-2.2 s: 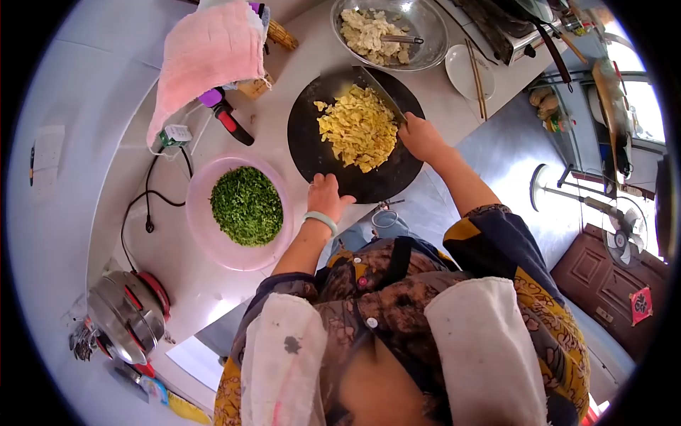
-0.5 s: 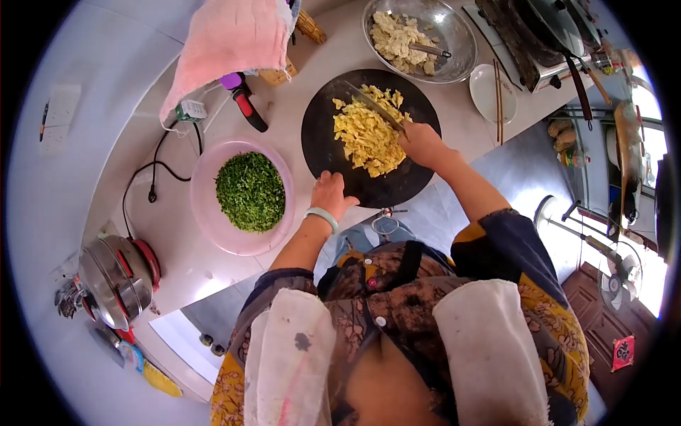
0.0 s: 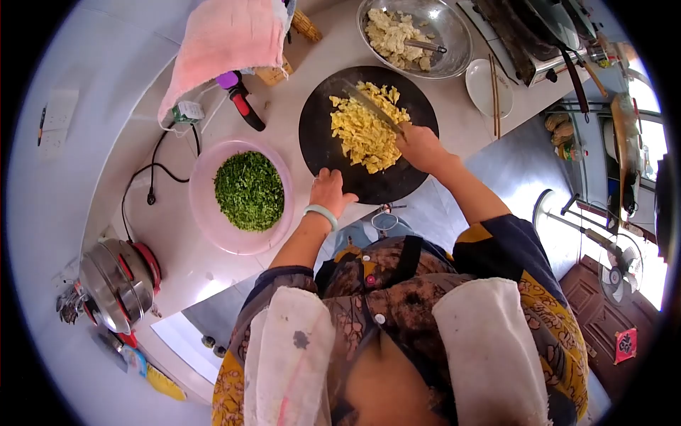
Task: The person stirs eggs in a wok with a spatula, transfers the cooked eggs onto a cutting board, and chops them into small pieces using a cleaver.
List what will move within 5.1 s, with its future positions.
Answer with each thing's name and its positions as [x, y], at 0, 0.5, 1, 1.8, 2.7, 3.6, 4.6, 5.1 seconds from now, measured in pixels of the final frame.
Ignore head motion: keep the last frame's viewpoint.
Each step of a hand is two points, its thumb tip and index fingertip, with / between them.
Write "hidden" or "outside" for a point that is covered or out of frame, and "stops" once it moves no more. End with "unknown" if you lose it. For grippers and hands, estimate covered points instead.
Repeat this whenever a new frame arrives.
steel cleaver: [379, 112] [374, 125] [363, 121] [354, 120] [337, 129] [363, 121] [340, 109] [344, 106]
right hand: [399, 138]/[404, 136] [394, 154]/[400, 151] [382, 152]/[389, 150] [367, 154]/[376, 148] [348, 162]/[357, 158] [369, 158]/[379, 157] [335, 141]/[345, 143] [342, 137]/[353, 139]

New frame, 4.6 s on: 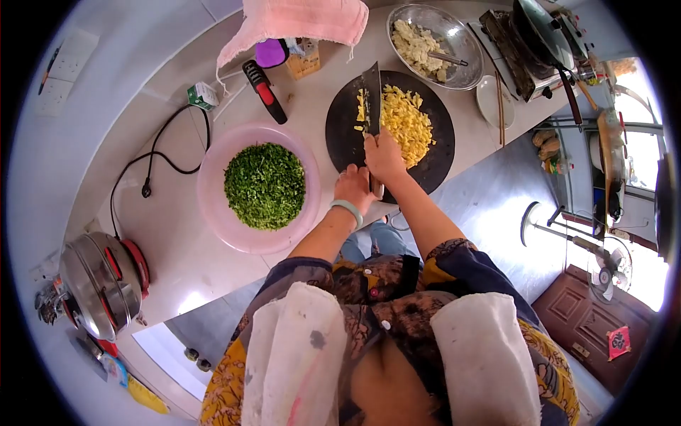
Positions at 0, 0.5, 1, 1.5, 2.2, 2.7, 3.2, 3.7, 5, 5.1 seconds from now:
steel cleaver: [373, 105] [376, 104] [400, 123] [390, 123] [388, 132] [383, 135] [405, 126] [399, 129] [383, 145] [379, 145]
right hand: [368, 136]/[375, 140] [373, 134]/[381, 137] [397, 156]/[406, 157] [388, 150]/[397, 151] [387, 165]/[395, 165] [388, 167]/[396, 164] [407, 155]/[414, 154] [402, 157]/[410, 158] [391, 178]/[398, 176] [387, 178]/[396, 177]

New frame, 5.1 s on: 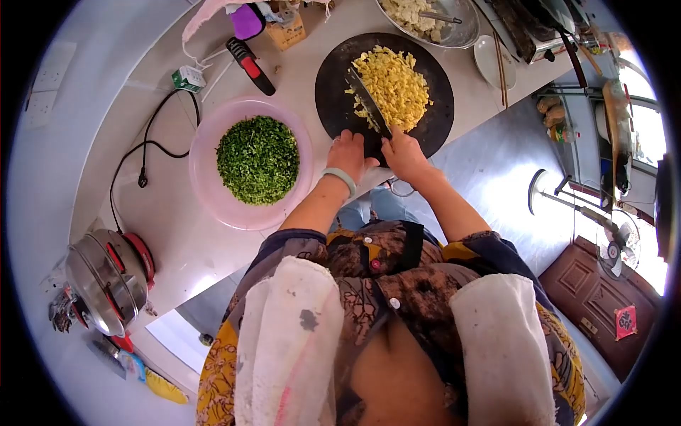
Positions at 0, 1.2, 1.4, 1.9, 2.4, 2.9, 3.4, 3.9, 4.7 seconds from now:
steel cleaver: [371, 108] [386, 105] [381, 105] [390, 92] [402, 78] [408, 73] [411, 71] [407, 60] [400, 88]
right hand: [383, 141]/[392, 140] [407, 132]/[413, 129] [404, 130]/[411, 127] [410, 119]/[418, 115] [418, 108]/[425, 107] [420, 103]/[428, 101] [427, 101]/[434, 98] [430, 83]/[436, 79] [430, 108]/[430, 102]

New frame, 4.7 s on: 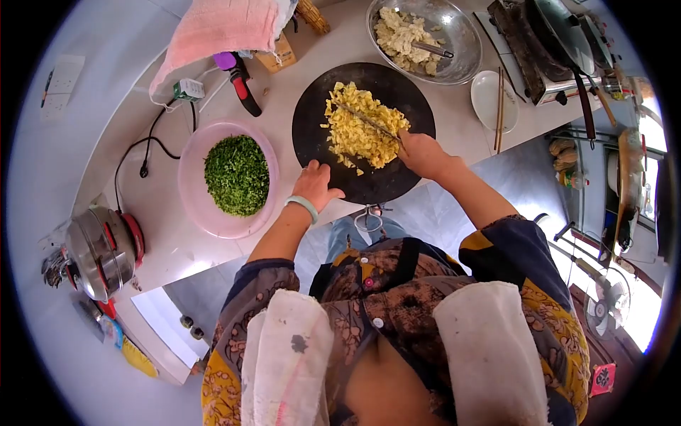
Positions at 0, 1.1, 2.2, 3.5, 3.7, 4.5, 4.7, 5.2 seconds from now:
steel cleaver: [375, 125] [378, 116] [368, 126] [377, 137] [378, 135] [365, 126] [371, 143] [366, 158]
right hand: [401, 149]/[404, 142] [401, 137]/[407, 134] [392, 152]/[397, 146] [396, 165]/[404, 162] [397, 165]/[405, 162] [386, 155]/[394, 150] [395, 171]/[404, 166] [398, 175]/[403, 169]

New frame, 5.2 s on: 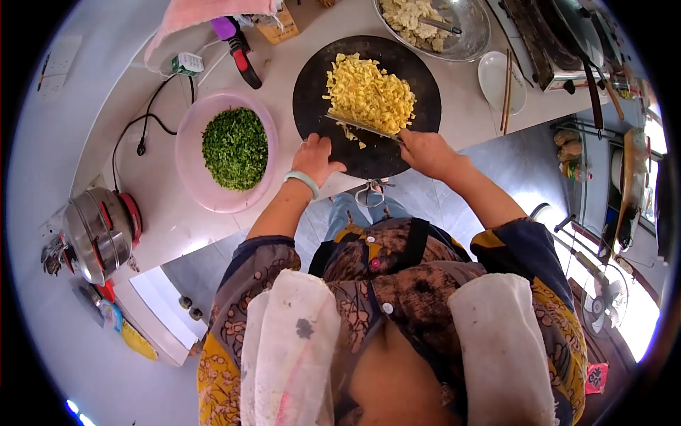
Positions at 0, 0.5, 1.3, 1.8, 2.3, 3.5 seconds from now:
steel cleaver: [369, 130] [371, 106] [381, 87] [389, 80] [388, 82] [399, 79]
right hand: [402, 148]/[407, 142] [400, 124]/[405, 120] [404, 110]/[411, 107] [412, 108]/[419, 105] [406, 113]/[414, 110] [419, 111]/[426, 109]

